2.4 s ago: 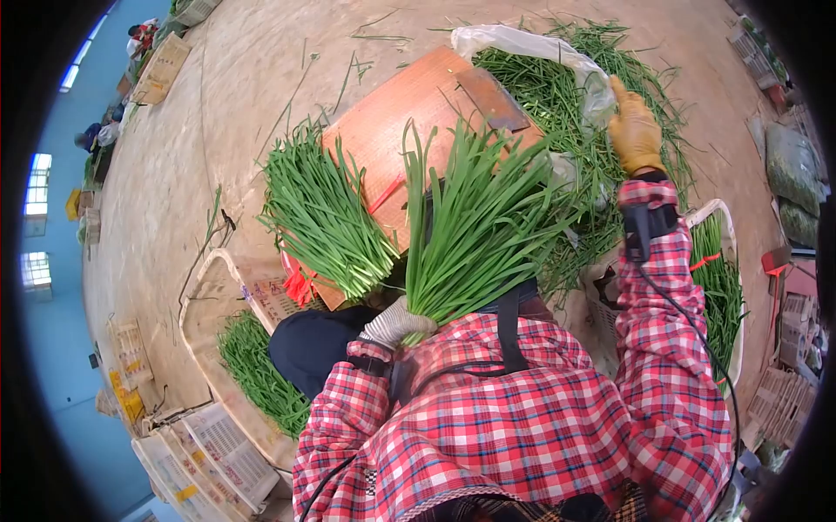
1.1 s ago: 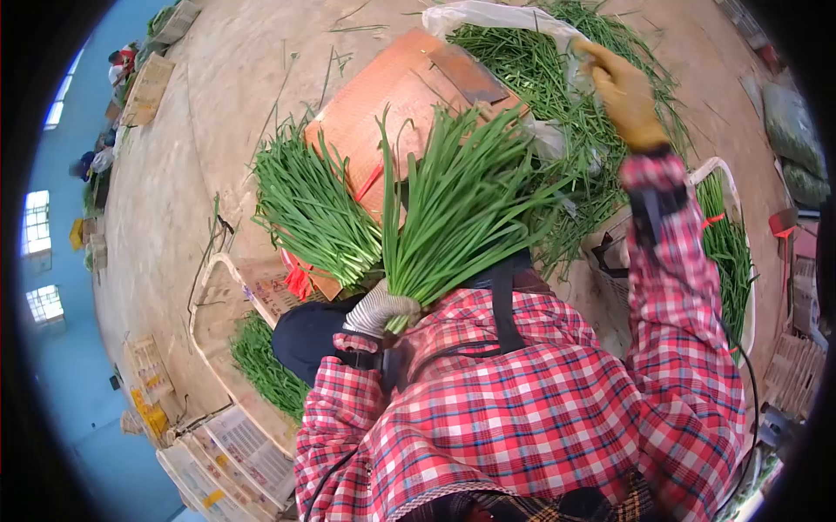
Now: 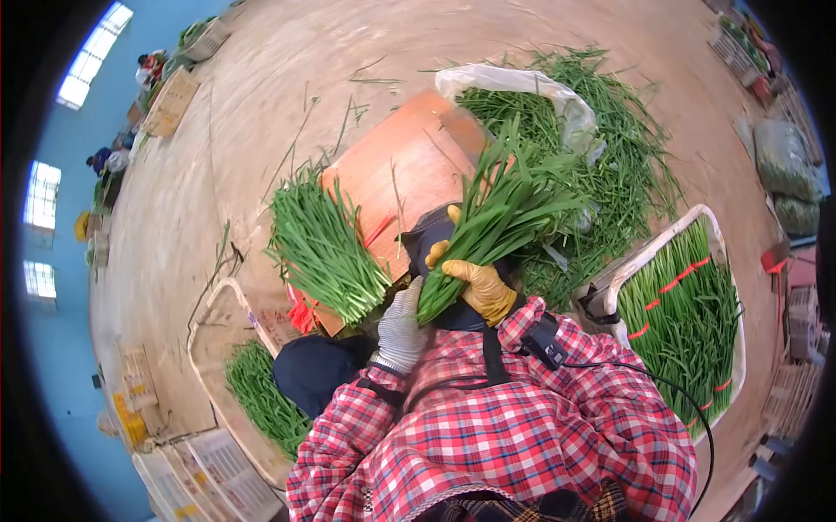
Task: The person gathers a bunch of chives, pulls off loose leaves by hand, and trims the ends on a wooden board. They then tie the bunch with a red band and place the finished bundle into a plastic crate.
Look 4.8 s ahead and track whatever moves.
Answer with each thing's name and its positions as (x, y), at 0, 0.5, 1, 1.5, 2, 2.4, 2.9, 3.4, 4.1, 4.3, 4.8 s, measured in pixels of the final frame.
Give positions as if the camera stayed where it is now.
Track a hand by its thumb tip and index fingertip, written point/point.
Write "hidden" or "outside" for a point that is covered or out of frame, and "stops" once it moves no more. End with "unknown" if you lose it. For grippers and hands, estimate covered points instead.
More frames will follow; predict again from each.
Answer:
bunch of green chives: (494, 224) (425, 220) (276, 242) (304, 251) (307, 261) (304, 263) (310, 247) (313, 241) stops
red tie band: (379, 231) (379, 231) (379, 231) (379, 231) (314, 308) (319, 304) (326, 299) (328, 295) (386, 227) (380, 228) (377, 228)
left hand: (428, 313)/(417, 278) (424, 325)/(376, 276) (321, 284)/(278, 280) (342, 268)/(316, 272) (317, 323)/(312, 319) (340, 310)/(327, 299) (326, 312)/(322, 302) (317, 305)/(318, 298) (317, 307)/(318, 304) (317, 300)/(317, 293) (314, 294)/(322, 296)
right hand: (447, 268)/(450, 219) (388, 278)/(383, 264) (250, 261)/(252, 261) (298, 288)/(285, 277) (320, 291)/(299, 285) (313, 289)/(285, 279) (326, 306)/(321, 298) (328, 301)/(323, 296) (329, 297)/(319, 289) (328, 297)/(314, 289) (330, 295)/(299, 284)

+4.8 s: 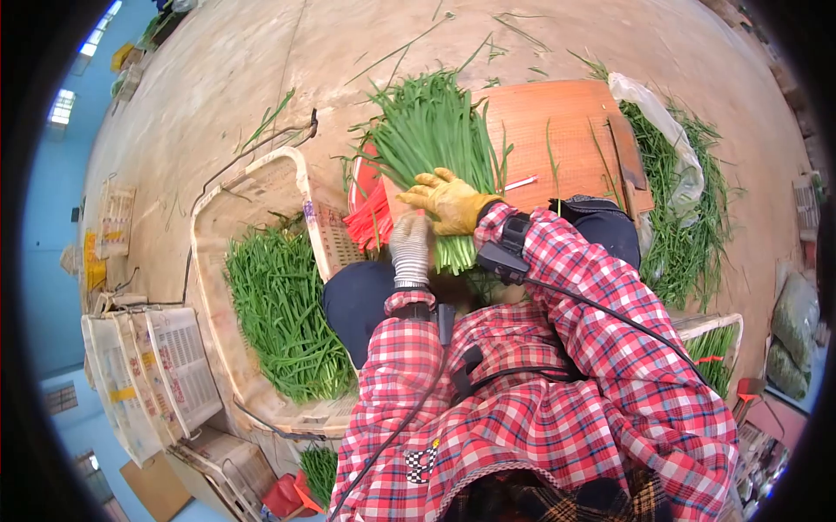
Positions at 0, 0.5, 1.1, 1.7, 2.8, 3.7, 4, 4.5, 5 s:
bunch of green chives: (435, 150) (444, 175) (444, 175) (444, 175) (459, 160) (453, 159) (448, 157) (447, 160) (442, 161)
red tie band: (520, 183) (517, 187) (522, 187) (514, 204) (516, 192) (511, 194) (497, 198) (486, 206) (462, 203)
left hand: (422, 216)/(428, 221) (407, 209)/(415, 210) (399, 216)/(399, 217) (401, 220)/(402, 216) (500, 196)/(501, 192) (488, 198)/(488, 198) (478, 202)/(478, 193) (447, 202)/(442, 191) (420, 237)/(421, 234)
right hand: (434, 224)/(403, 196) (560, 199)/(545, 188) (572, 181)/(570, 172) (524, 194)/(520, 201) (506, 187)/(500, 186) (493, 195)/(488, 189) (483, 203)/(480, 198) (483, 193)/(477, 194) (479, 195)/(469, 193)

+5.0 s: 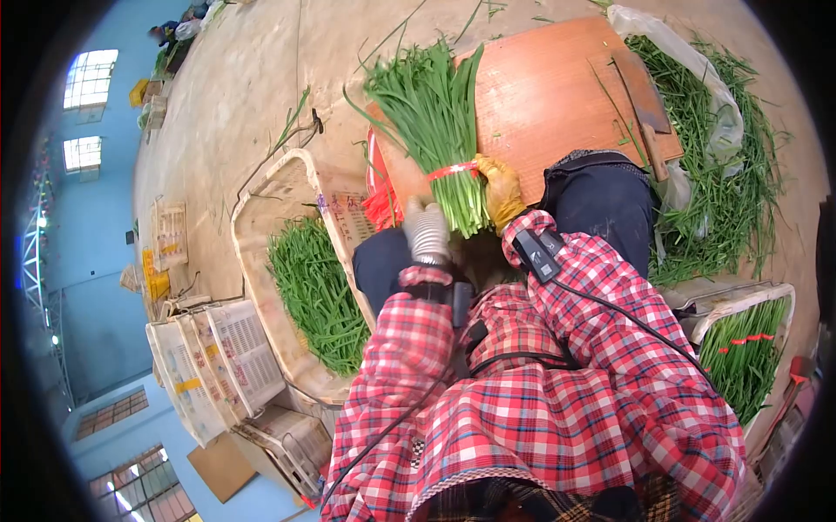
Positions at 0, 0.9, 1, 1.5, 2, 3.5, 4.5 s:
bunch of green chives: (435, 130) (431, 127) (430, 129) (429, 131) (426, 128) (430, 120) (435, 111)
red tie band: (452, 170) (448, 170) (447, 170) (452, 168) (450, 165) (442, 152) hidden
left hand: (429, 208)/(431, 205) (446, 175)/(447, 182) (445, 174)/(446, 180) (449, 177)/(449, 182) (448, 176)/(447, 185) (446, 152)/(449, 164) (454, 168)/(453, 163)
right hand: (481, 159)/(472, 158) (460, 158)/(458, 155) (456, 164)/(460, 162) (476, 153)/(475, 156) (447, 173)/(457, 167) (450, 178)/(457, 179) (452, 161)/(454, 170)

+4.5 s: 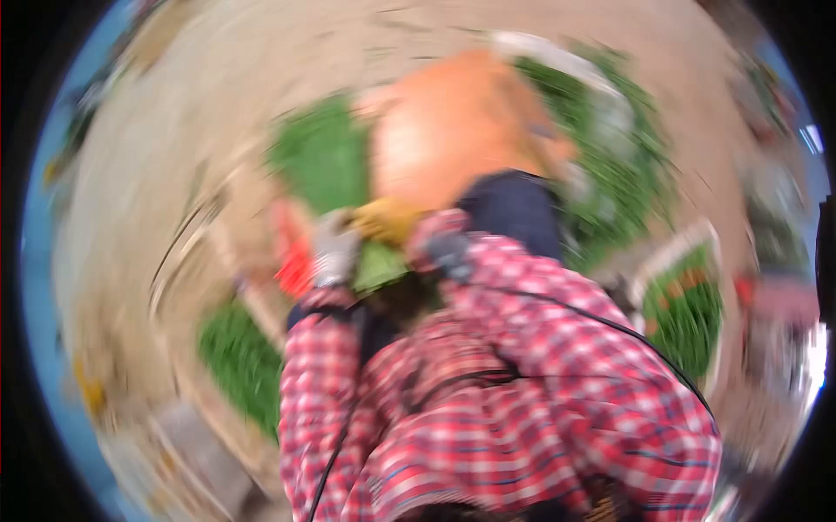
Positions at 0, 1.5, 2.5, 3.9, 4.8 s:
bunch of green chives: (333, 170) (345, 182) (340, 184) (273, 153) (347, 334)
red tie band: hidden (356, 217) (357, 222) hidden (381, 168)
left hand: (360, 225)/(358, 219) (352, 215)/(348, 218) (334, 216)/(329, 212) (340, 218)/(324, 195) (339, 254)/(356, 223)
right hand: (357, 218)/(361, 227) (683, 265)/(683, 268) (538, 206)/(525, 199) (305, 229)/(292, 186) (372, 346)/(314, 394)

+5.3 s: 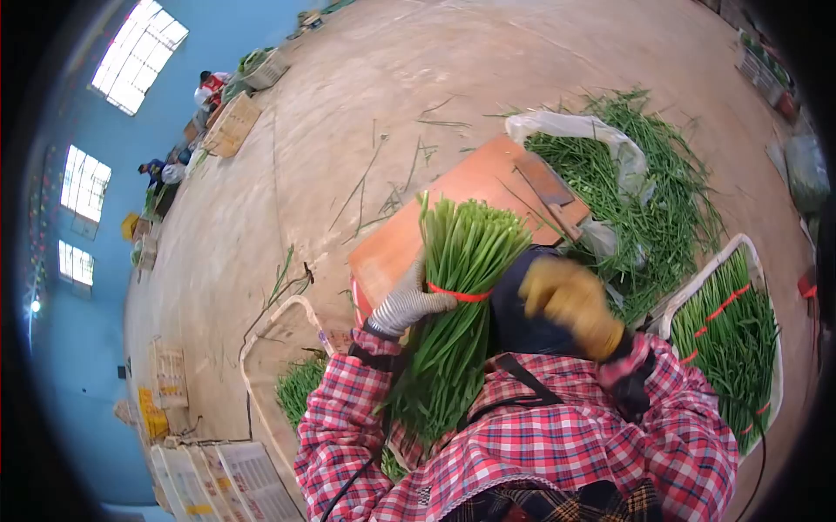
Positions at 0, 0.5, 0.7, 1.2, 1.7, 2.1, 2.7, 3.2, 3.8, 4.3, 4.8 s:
bunch of green chives: (451, 313) (532, 282) (538, 283) (409, 376) outside outside outside outside outside stops
red tie band: (457, 295) (449, 333) (445, 353) (429, 416) (251, 518) outside outside stops
beige plastic crate: (290, 372) (290, 372) (290, 372) (290, 372) (290, 372) (290, 372) (338, 424) (349, 425) (345, 425) (349, 426) (352, 426)
yellow and green woven sack: hidden hidden hidden (323, 516) (323, 516) (323, 516) (323, 516) (323, 516) (328, 490) (304, 469) (310, 465)
left hand: (459, 303)/(448, 245) (536, 318)/(515, 249) (548, 312)/(527, 249) (494, 373)/(407, 335) outside outside outside outside outside (339, 500)/(343, 492) (345, 503)/(350, 499)
right hand: (553, 310)/(528, 291) (585, 238)/(546, 227) (595, 237)/(569, 221) (375, 332)/(352, 285) (334, 518)/(291, 495) outside (393, 519)/outside stops

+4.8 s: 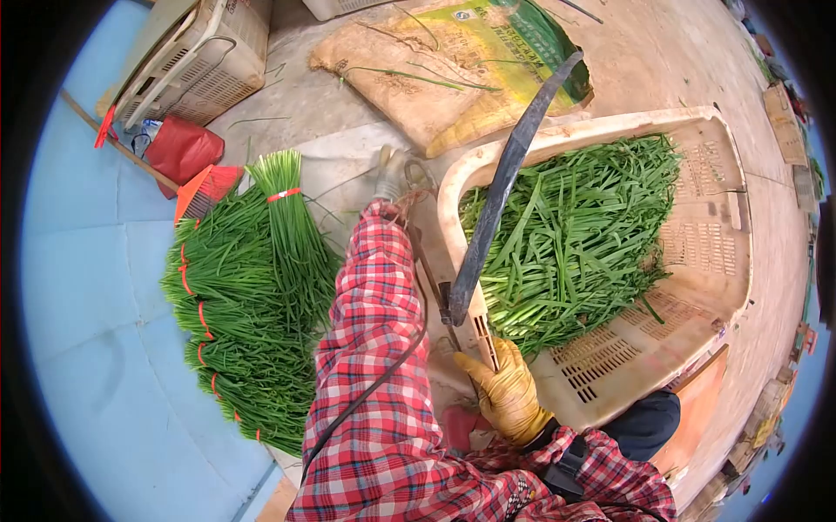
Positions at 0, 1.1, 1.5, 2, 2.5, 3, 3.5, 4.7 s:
beige plastic crate: (594, 258) (599, 276) (603, 267) (611, 276) (606, 290) (613, 269) (613, 260) (580, 265)
heap of loose chives: (568, 241) (568, 241) (568, 241) (568, 241) (568, 241) (598, 253) (590, 242) (587, 237)
left hand: (412, 150)/(407, 147) (479, 328)/(464, 317) (468, 328)/(461, 321) (407, 322)/(408, 314) (589, 305)/(585, 276) (583, 218)/(563, 167) (599, 288)/(594, 243) (592, 318)/(591, 312)
right hand: (485, 384)/(460, 353) (484, 388)/(465, 371) (492, 375)/(473, 356) (498, 383)/(482, 354) (529, 451)/(544, 423) (535, 445)/(541, 429) (528, 441)/(535, 419) (591, 317)/(576, 268)

